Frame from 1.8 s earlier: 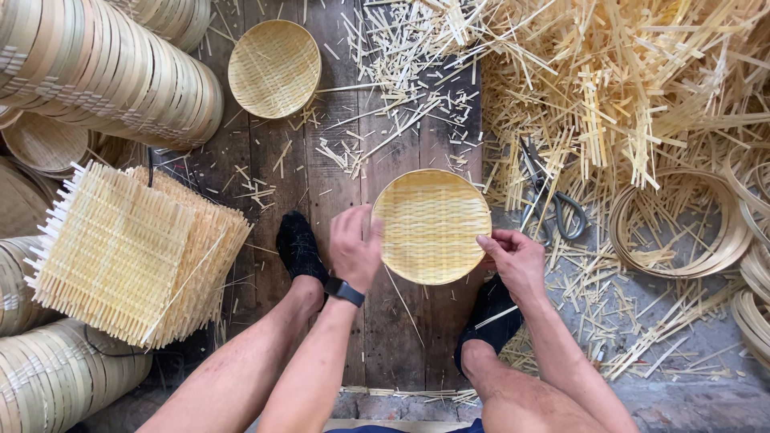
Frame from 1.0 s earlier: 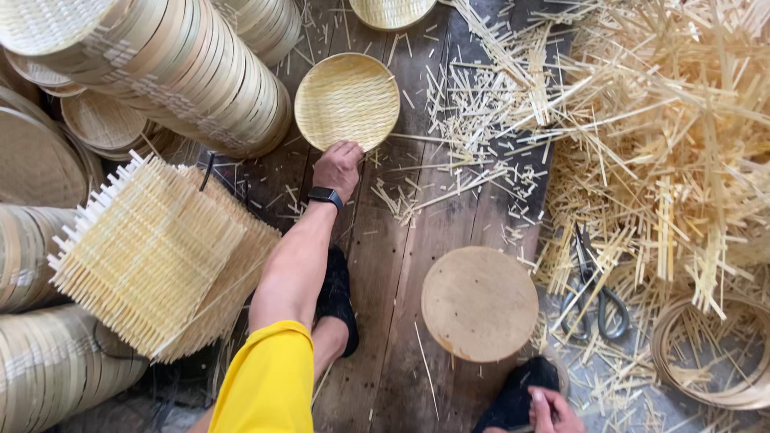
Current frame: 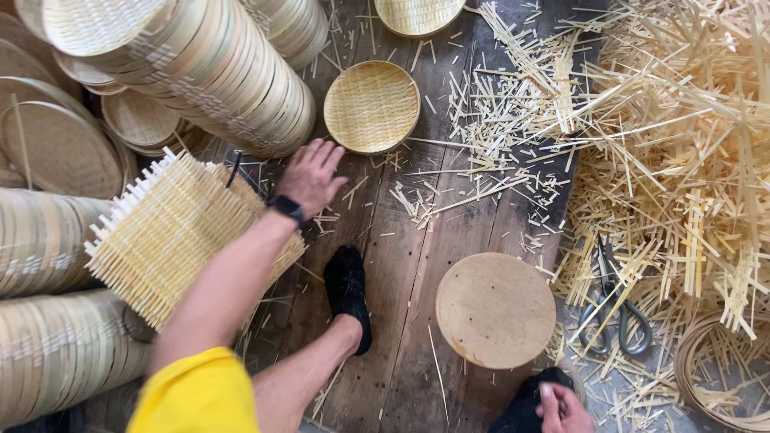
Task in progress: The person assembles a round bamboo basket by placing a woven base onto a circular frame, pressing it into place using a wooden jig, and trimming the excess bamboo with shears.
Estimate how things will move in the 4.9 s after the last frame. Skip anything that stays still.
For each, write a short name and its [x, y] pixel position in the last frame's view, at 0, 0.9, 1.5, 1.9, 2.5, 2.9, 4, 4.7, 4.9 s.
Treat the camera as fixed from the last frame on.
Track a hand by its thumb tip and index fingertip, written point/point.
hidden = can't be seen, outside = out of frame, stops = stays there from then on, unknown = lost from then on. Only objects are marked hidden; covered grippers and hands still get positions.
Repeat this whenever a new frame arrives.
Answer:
woven bamboo mat: [174, 238] [166, 252] [102, 241] [482, 299] [484, 295] [490, 296] [504, 298] stops
left hand: [346, 179]/[338, 146] [213, 301]/[184, 272] [107, 289]/[105, 265] [438, 361]/[465, 343] [426, 285]/[416, 270] [431, 288]/[421, 272] [408, 258]/[394, 243] [415, 262]/[405, 248] [418, 264]/[409, 249]
right hand: [544, 382]/[543, 381] [515, 357]/[508, 365] [516, 357]/[509, 360] [590, 343]/[556, 344] [538, 324]/[543, 316] [543, 323]/[549, 314] outside outside outside

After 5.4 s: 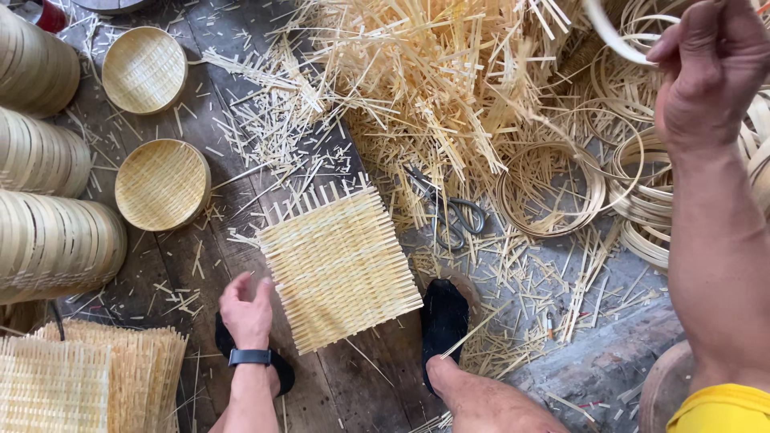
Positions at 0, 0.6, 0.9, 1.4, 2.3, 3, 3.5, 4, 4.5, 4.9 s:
thin bamboo hoop: [626, 30] [407, 305] [384, 347] [340, 267] [319, 272] [343, 265] [345, 266] [346, 267] [344, 269] [341, 262]
left hand: [268, 281]/[246, 275] [323, 263]/[347, 253] [296, 241]/[327, 294] [248, 260]/[286, 261] [240, 260]/[258, 267] [294, 279]/[288, 275] [296, 278]/[288, 275] [297, 280]/[291, 279] [296, 282]/[292, 282] [320, 227]/[313, 214]
right hand: [694, 17]/[672, 34] [367, 246]/[369, 229] [336, 297]/[327, 284] [393, 208]/[385, 215] [373, 229]/[372, 237] [384, 244]/[385, 234] [388, 241]/[390, 233] [386, 243]/[390, 233] [385, 246]/[389, 236] [328, 324]/[307, 280]

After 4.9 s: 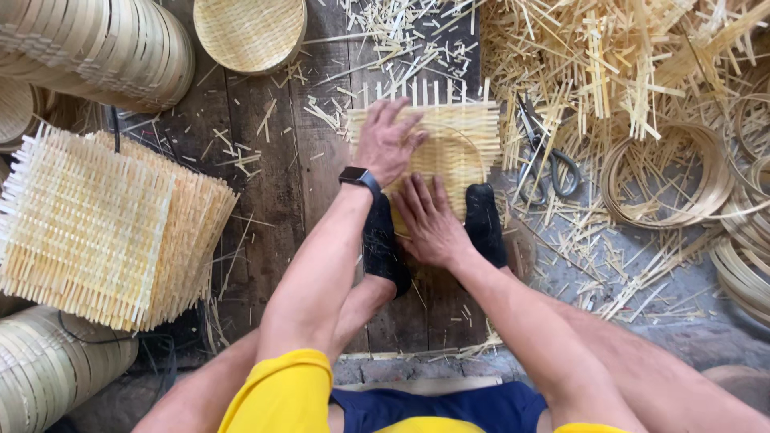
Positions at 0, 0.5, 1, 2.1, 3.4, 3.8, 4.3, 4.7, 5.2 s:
large metal shears: [541, 150] [541, 150] [541, 150] [541, 150] [535, 153] [532, 184] [558, 187] [493, 193] [492, 178]
left hand: [423, 133]/[418, 115] [421, 125]/[418, 123] [420, 124]/[415, 135] [423, 121]/[417, 123] [429, 211]/[405, 175] [444, 202]/[420, 147] [444, 210]/[421, 146] [458, 196]/[413, 147] [459, 207]/[428, 148]
right hand: [396, 239]/[394, 188] [406, 237]/[401, 194] [439, 127]/[437, 131] [401, 232]/[398, 176] [532, 191]/[552, 172] [531, 218]/[532, 213] [536, 191]/[545, 204] [493, 211]/[519, 195] [502, 185]/[523, 180]

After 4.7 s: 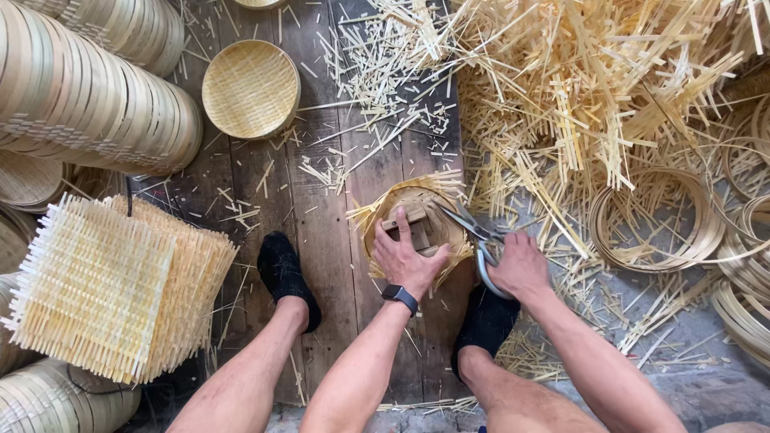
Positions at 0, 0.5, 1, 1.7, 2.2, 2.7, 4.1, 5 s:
round wooden jig: [415, 230] [421, 233] [419, 239] [418, 241] [421, 241] [419, 247] stops
woven bamboo mat: [413, 227] [419, 231] [417, 237] [416, 238] [418, 240] [415, 244] stops
thin bamboo hoop: [415, 231] [421, 235] [417, 239] [417, 241] [420, 241] [416, 246] stops
large metal shears: [484, 241] [483, 224] [491, 225] [477, 218] [474, 221] [464, 217] stops
left hand: [446, 247]/[398, 202] [447, 258]/[412, 203] [433, 272]/[422, 207] [448, 245]/[410, 207] [446, 261]/[429, 211] [432, 273]/[436, 225] [429, 265]/[421, 211] [440, 276]/[444, 233]
right hand: [485, 258]/[512, 241] [495, 231]/[516, 226] [502, 223]/[521, 218] [481, 234]/[514, 212] [483, 227]/[509, 215] [482, 221]/[498, 210] [510, 215]/[507, 207] [514, 223]/[510, 210]

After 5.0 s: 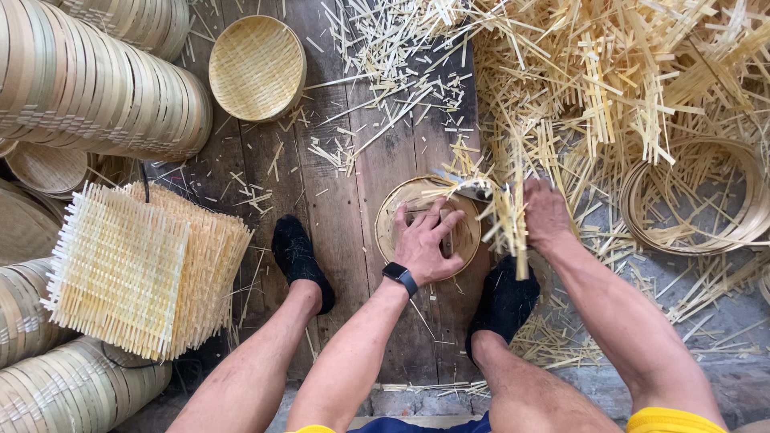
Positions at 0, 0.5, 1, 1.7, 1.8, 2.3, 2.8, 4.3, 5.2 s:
round wooden jig: [428, 229] [428, 231] [425, 233] [431, 235] [431, 235] [434, 239] [435, 242] [435, 213] [459, 221]
woven bamboo mat: [427, 229] [428, 231] [425, 233] [432, 233] [432, 233] [436, 236] [436, 240] [435, 214] [443, 217]
thin bamboo hoop: [427, 229] [428, 231] [425, 235] [432, 233] [432, 233] [436, 236] [436, 240] [435, 214] [446, 217]
large metal shears: [484, 191] [483, 194] [488, 191] [587, 248] [558, 252] [547, 186] stops
left hand: [456, 259]/[461, 214] [443, 265]/[463, 243] [440, 263]/[459, 262] [429, 152]/[434, 147] [423, 175]/[420, 164] [443, 189]/[435, 182] [449, 194]/[441, 188] [411, 251]/[413, 252] [417, 211]/[418, 193]
right hand: [538, 202]/[534, 188] [541, 204]/[536, 192] [526, 202]/[522, 199] [561, 254]/[578, 256] [552, 265]/[569, 262] [531, 220]/[558, 203] [485, 229]/[491, 229] [466, 243]/[471, 249] [448, 234]/[488, 203]

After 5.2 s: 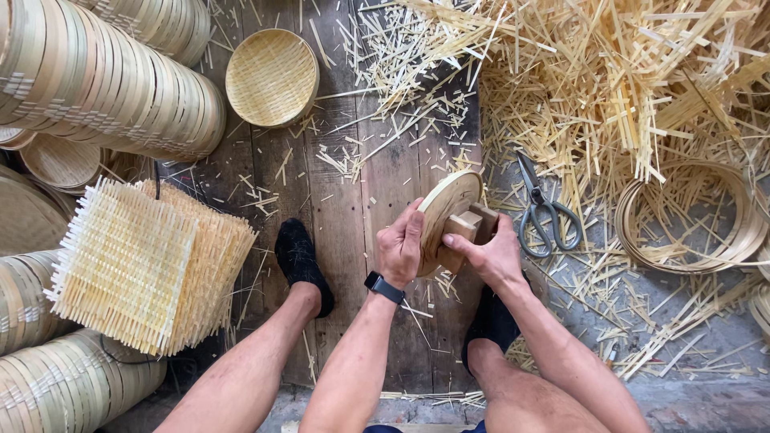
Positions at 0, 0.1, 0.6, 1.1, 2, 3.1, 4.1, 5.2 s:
round wooden jig: [457, 225] [457, 223] [520, 223] [492, 244] [499, 253] [478, 227] hidden hidden
woven bamboo mat: [443, 220] [433, 208] [391, 213] [385, 171] [270, 68] [268, 59] stops
thin bamboo hoop: [445, 220] [435, 208] [391, 213] [385, 171] [270, 68] [268, 59] stops
woven bamboo mat: [124, 265] [124, 265] [124, 265] [124, 265] [124, 265] [114, 265] [428, 205] [422, 197]
left hand: [418, 214]/[419, 199] [401, 204]/[414, 201] [357, 185]/[343, 176] [383, 226]/[396, 213] [289, 112]/[295, 105] [180, 304]/[150, 284] [415, 268]/[404, 238] [373, 211]/[363, 202]
right hand: [447, 238]/[485, 211] [449, 241]/[491, 210] [551, 239]/[526, 218] [522, 259]/[508, 239] [531, 264]/[523, 242] [524, 237]/[520, 224] [474, 218]/[479, 207] [468, 205]/[483, 197]

